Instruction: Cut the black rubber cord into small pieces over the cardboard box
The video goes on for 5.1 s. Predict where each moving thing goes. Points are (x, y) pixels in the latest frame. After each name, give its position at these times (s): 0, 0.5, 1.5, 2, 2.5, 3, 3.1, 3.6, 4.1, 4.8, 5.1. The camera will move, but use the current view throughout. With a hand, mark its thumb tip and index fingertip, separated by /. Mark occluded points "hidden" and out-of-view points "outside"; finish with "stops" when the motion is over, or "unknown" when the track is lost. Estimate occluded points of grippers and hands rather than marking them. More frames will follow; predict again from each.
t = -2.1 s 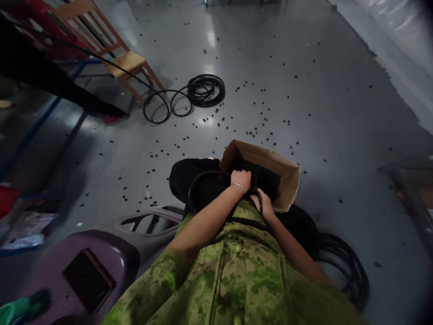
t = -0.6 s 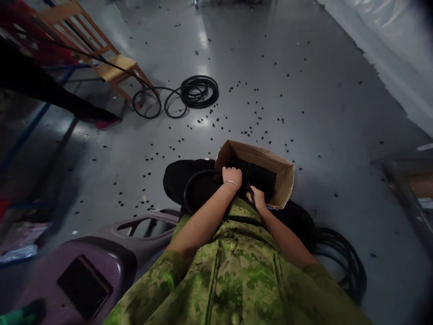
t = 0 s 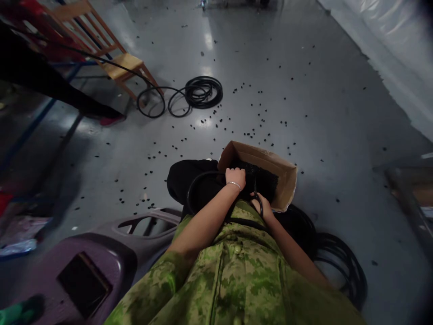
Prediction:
right hand: (254, 200)/(250, 195) (253, 199)/(250, 194) (252, 199)/(250, 197) (251, 195)/(249, 190) stops

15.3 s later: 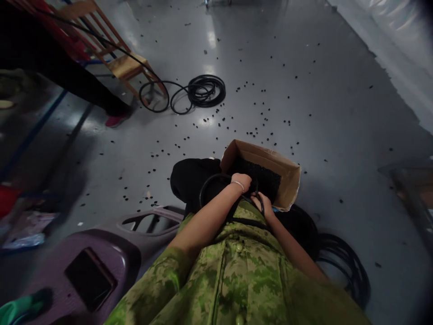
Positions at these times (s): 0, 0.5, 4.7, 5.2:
black rubber cord: (219, 175) (219, 175) (217, 184) (209, 183)

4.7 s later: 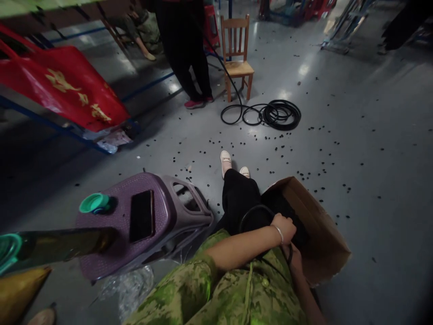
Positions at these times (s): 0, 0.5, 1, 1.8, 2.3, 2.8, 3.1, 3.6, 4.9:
black rubber cord: (257, 207) (252, 201) (254, 202) (257, 203) (267, 205) (269, 204) (265, 202) (262, 203) (261, 202)
scissors: (290, 246) (294, 240) (295, 235) (296, 238) (298, 244) (300, 243) (296, 240) (294, 240) (297, 231)
left hand: (292, 239)/(290, 233) (289, 225)/(286, 223) (292, 228)/(293, 225) (292, 233)/(292, 230) (296, 231)/(295, 231) (297, 231)/(295, 233) (294, 227)/(292, 228) (292, 226)/(290, 224) (292, 226)/(290, 220)
right hand: (282, 240)/(281, 241) (292, 247)/(288, 239) (290, 242)/(290, 233) (292, 243)/(287, 239) (293, 247)/(289, 248) (294, 243)/(291, 248) (289, 242)/(286, 243) (289, 244)/(285, 242) (289, 236)/(286, 229)

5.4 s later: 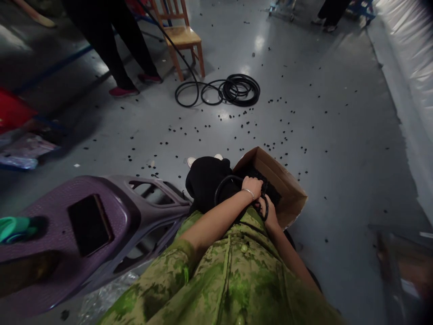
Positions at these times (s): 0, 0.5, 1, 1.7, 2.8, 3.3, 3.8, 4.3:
right hand: (258, 196)/(257, 191) (259, 198)/(258, 192) (260, 201)/(257, 200) (259, 200)/(256, 200) (258, 201)/(255, 205) (261, 203)/(258, 203) (259, 198)/(258, 196) (259, 197)/(258, 195)

